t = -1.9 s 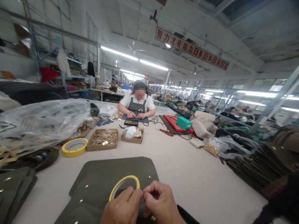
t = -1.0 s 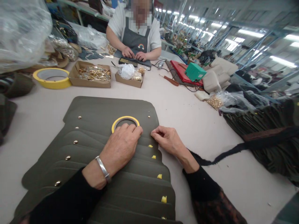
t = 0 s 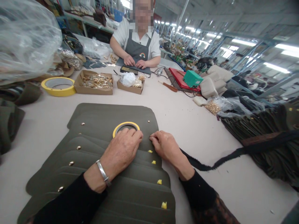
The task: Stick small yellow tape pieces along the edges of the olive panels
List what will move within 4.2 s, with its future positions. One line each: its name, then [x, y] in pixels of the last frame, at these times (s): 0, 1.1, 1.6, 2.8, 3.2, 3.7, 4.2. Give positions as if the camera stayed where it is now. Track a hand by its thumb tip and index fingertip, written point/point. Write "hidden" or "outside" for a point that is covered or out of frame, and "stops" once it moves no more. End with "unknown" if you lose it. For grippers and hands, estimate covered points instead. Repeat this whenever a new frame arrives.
small yellow tape piece: hidden [146, 136] [153, 123] [148, 125] [148, 145] stops
left hand: [141, 139]/[140, 141] [142, 139]/[145, 140] [138, 139]/[139, 141] [137, 140]/[138, 143] [140, 137]/[141, 141] [141, 137]/[142, 139] [135, 135]/[137, 137]
right hand: [152, 138]/[150, 140] [151, 139]/[146, 141] [153, 124]/[152, 126] [150, 125]/[148, 126] [152, 122]/[151, 121] [152, 126]/[149, 122] [153, 128]/[149, 123]

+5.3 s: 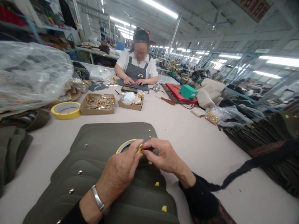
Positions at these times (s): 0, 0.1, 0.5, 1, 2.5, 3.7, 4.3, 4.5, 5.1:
small yellow tape piece: hidden hidden [140, 150] [155, 147] [152, 155] hidden hidden [153, 161] [153, 161]
small yellow tape piece: hidden hidden hidden hidden hidden hidden [145, 151] [153, 141] [150, 140]
left hand: [140, 154]/[142, 141] [140, 155]/[142, 142] [138, 154]/[141, 153] [140, 155]/[141, 157] [138, 156]/[138, 158] [143, 156]/[146, 145] [142, 156]/[143, 158] [139, 157]/[140, 159] [137, 158]/[138, 161]
right hand: [146, 151]/[140, 151] [146, 151]/[141, 153] [147, 152]/[143, 155] [154, 146]/[154, 148] [155, 157]/[152, 158] [150, 156]/[145, 158] [149, 149]/[148, 152] [153, 141]/[153, 144] [152, 140]/[152, 139]

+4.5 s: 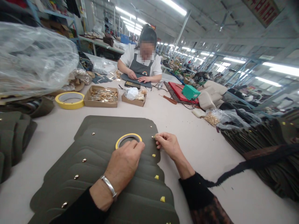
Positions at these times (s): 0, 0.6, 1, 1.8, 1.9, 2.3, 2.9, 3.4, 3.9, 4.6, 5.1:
thin yellow tape roll: [128, 144] [126, 145] [126, 145] [124, 144] [124, 144] [123, 142] [124, 139] [115, 124] [98, 138] hidden outside
thick stack of olive panels: [111, 187] [111, 187] [111, 187] [111, 187] [111, 187] [111, 187] [118, 217] outside outside outside outside
left hand: [141, 150]/[142, 152] [139, 152]/[139, 155] [139, 151]/[139, 154] [139, 147]/[139, 149] [139, 146]/[139, 148] [138, 145]/[138, 148] [136, 141]/[138, 140] [130, 135]/[134, 133] [110, 165]/[125, 150] unknown
right hand: [155, 137]/[154, 139] [154, 136]/[153, 135] [154, 139]/[151, 140] [154, 133]/[151, 132] [153, 132]/[149, 130] [143, 142]/[142, 133] [133, 165]/[139, 158] outside unknown

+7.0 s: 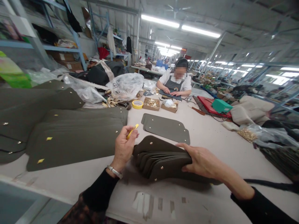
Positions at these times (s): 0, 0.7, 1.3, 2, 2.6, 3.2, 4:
thin yellow tape roll: [132, 132] [129, 144] [139, 138] [87, 193] [9, 210] outside hidden
thick stack of olive panels: [171, 162] [170, 162] [173, 162] [147, 138] [125, 125] [97, 144] [96, 167]
left hand: [139, 130]/[138, 129] [134, 148]/[133, 142] [140, 138]/[141, 137] [85, 184]/[92, 186] [14, 210]/[24, 197] [49, 175]/[20, 178] unknown
right hand: [185, 168]/[177, 145] [185, 167]/[176, 144] [184, 169]/[175, 154] [151, 138]/[143, 131] [105, 119]/[114, 114] [84, 146]/[88, 140] [89, 196]/[84, 180]

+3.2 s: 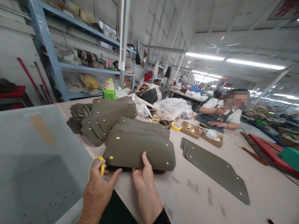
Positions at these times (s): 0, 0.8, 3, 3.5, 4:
thin yellow tape roll: [97, 169] hidden hidden hidden [150, 160]
thick stack of olive panels: [139, 152] [137, 176] [131, 147] stops
thin stack of olive panels: [215, 169] [215, 169] [209, 163] [215, 177] [225, 203]
right hand: [143, 153]/[141, 148] [144, 206]/[141, 186] [201, 146]/[202, 145] [202, 159]/[203, 154] [204, 177]/[206, 168]

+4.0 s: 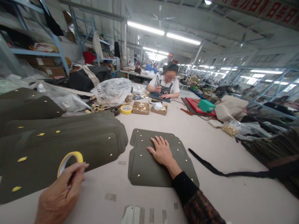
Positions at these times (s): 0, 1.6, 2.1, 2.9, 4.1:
thin yellow tape roll: [70, 168] hidden [165, 172] [165, 173] [176, 176]
small yellow tape piece: hidden [174, 182] [195, 185] stops
right hand: [148, 147]/[151, 139] [179, 184]/[176, 187] [197, 183]/[198, 187] [198, 182]/[197, 179] [191, 187]/[186, 185]

